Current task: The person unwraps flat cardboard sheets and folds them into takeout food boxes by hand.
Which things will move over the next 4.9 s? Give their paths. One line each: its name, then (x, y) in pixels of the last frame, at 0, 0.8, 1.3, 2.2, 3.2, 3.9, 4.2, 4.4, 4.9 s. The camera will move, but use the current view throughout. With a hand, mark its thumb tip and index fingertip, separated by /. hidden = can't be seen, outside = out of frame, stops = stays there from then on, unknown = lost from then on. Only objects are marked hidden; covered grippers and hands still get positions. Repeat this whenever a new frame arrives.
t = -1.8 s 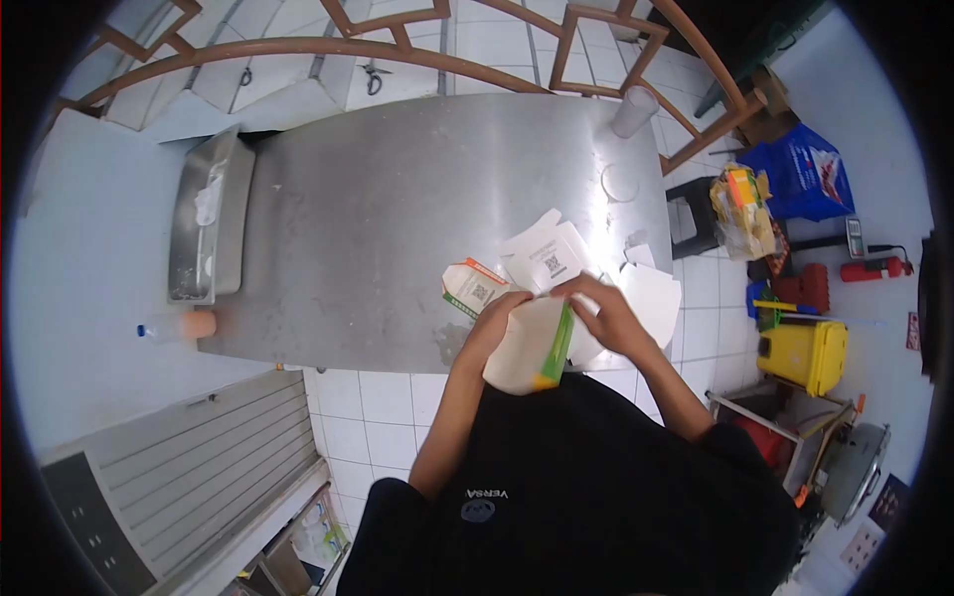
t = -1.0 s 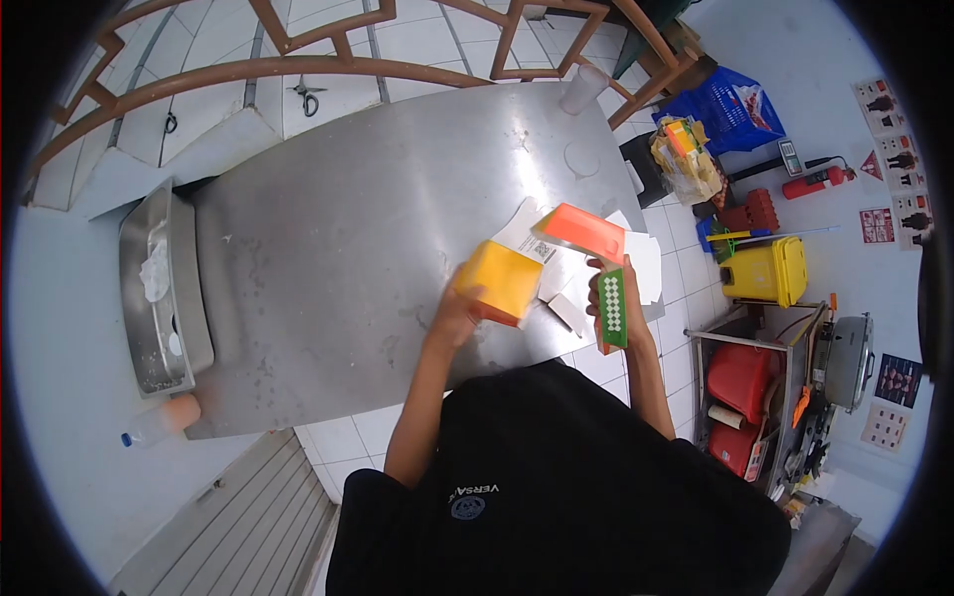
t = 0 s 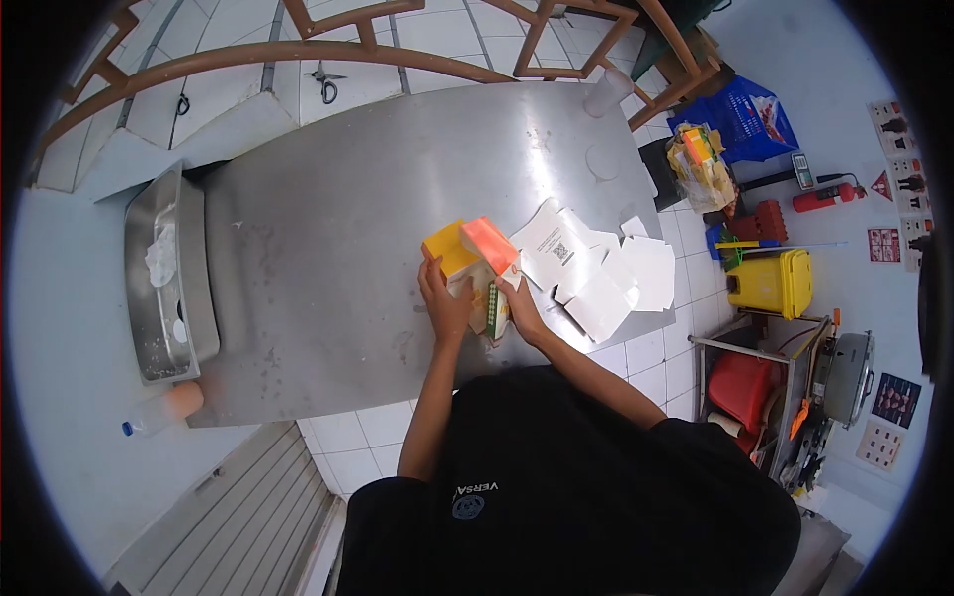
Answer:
folded printed takeout box: (489, 268) (479, 271) (506, 290) (511, 298) (501, 321) stops
takeout box sheet with QR code: (571, 270) (571, 270) (571, 270) (571, 270) (594, 268) (544, 229) (535, 221) (529, 232) (489, 215)
left hand: (468, 281)/(437, 257) (464, 278)/(450, 279) (476, 289)/(474, 286) (479, 304)/(448, 274) (581, 292)/(567, 275) (543, 275)/(549, 271) (514, 271)/(525, 265) (506, 274)/(513, 275) (462, 255)/(485, 253)
right hand: (498, 278)/(501, 267) (458, 298)/(502, 262) (500, 270)/(506, 278) (484, 292)/(484, 264) (594, 279)/(588, 285) (628, 273)/(637, 255) (558, 304)/(563, 282) (553, 294)/(560, 287) (542, 321)/(551, 303)

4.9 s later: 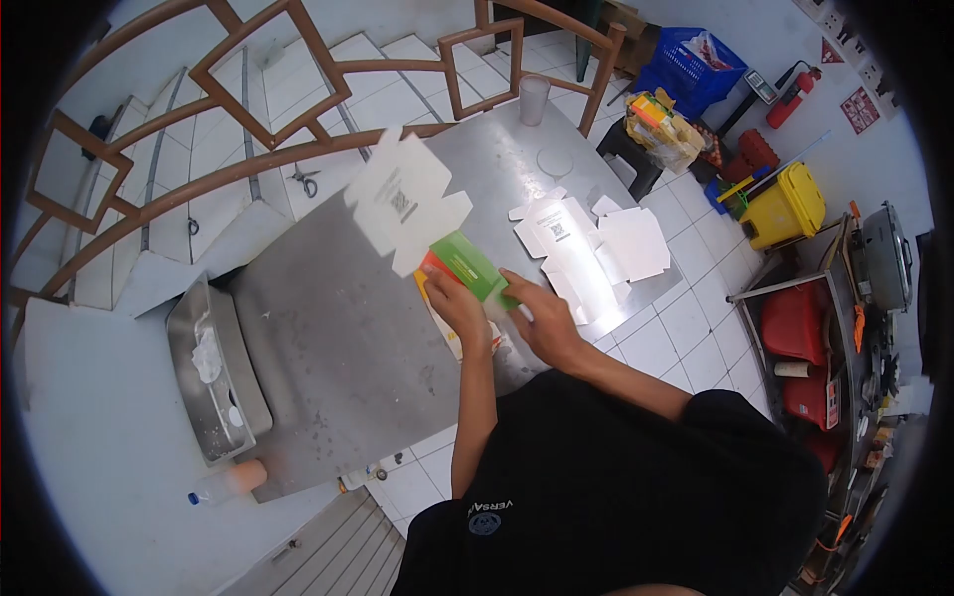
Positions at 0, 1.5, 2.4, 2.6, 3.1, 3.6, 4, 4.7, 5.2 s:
takeout box sheet with QR code: (429, 231) (488, 234) (406, 309) (441, 312) (403, 310) (441, 320) (399, 273) (410, 282) (414, 269)
left hand: (424, 271)/(449, 267) (496, 281)/(494, 284) (506, 302)/(495, 291) (500, 305)/(487, 294) (506, 314)/(490, 296) (497, 314)/(483, 300) (496, 300)/(496, 296) (491, 298)/(489, 290) (497, 289)/(489, 275)
right hand: (507, 303)/(509, 284) (518, 257)/(514, 254) (505, 302)/(498, 294) (515, 315)/(504, 306) (512, 308)/(499, 300) (520, 321)/(506, 312) (515, 293)/(503, 283) (506, 293)/(494, 280) (517, 292)/(507, 265)

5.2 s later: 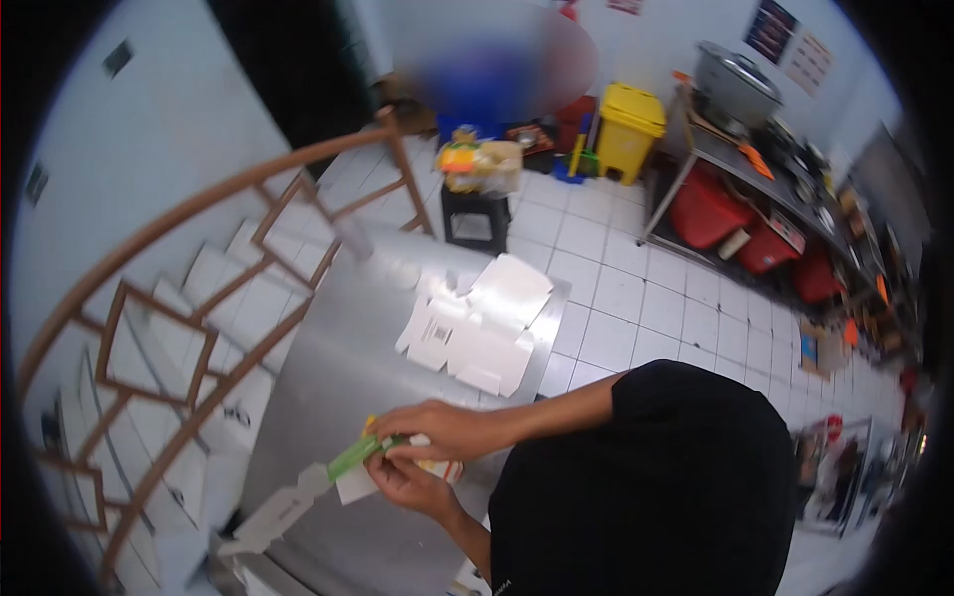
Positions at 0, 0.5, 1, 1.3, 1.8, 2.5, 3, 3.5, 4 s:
takeout box sheet with QR code: (325, 477) (426, 337) (694, 187) (733, 161) (804, 165) (835, 182) (836, 155) (827, 141) (819, 142)
left hand: (389, 453)/(382, 441) (481, 350)/(472, 345) (713, 219)/(706, 216) (744, 194)/(739, 192) (795, 168)/(790, 165) (822, 176)/(822, 175) (823, 154)/(821, 155) (824, 153)/(822, 153) (819, 160)/(818, 161)
right hand: (397, 453)/(379, 436) (497, 350)/(483, 336) (729, 226)/(722, 219) (759, 205)/(758, 195) (814, 200)/(814, 204) (824, 183)/(823, 184) (826, 159)/(823, 161) (825, 156)/(823, 153) (832, 163)/(830, 160)

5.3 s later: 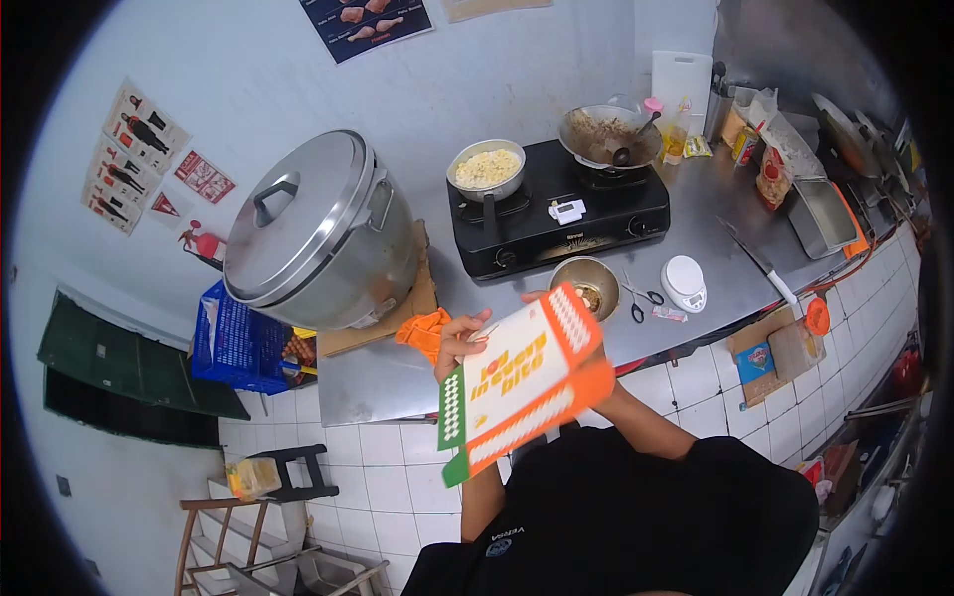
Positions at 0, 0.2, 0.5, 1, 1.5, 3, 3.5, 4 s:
takeout box sheet with QR code: (517, 380) (521, 389) (457, 401) (369, 540) outside outside outside (231, 595)
left hand: (501, 357)/(482, 350) (503, 361)/(477, 350) (474, 388)/(449, 377) (361, 500)/(360, 471) outside outside outside outside
right hand: (532, 350)/(536, 304) (523, 366)/(525, 307) (481, 354)/(477, 310) (377, 497)/(356, 489) outside (237, 584)/(240, 583) outside outside

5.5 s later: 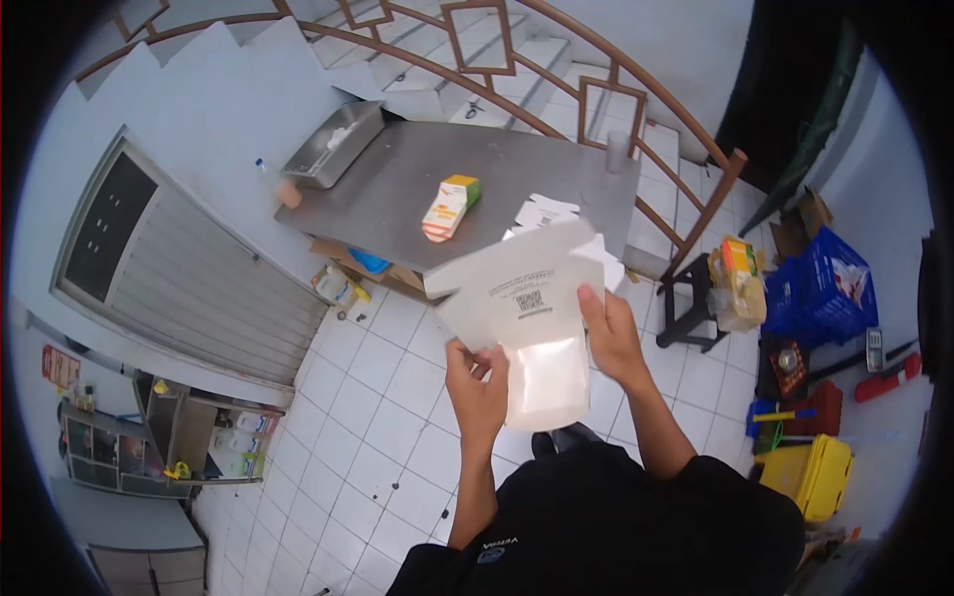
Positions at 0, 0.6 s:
takeout box sheet with QR code: (534, 328) (480, 225)
left hand: (492, 343)/(472, 329) (451, 221)/(450, 215)
right hand: (579, 292)/(570, 265) (489, 189)/(479, 187)

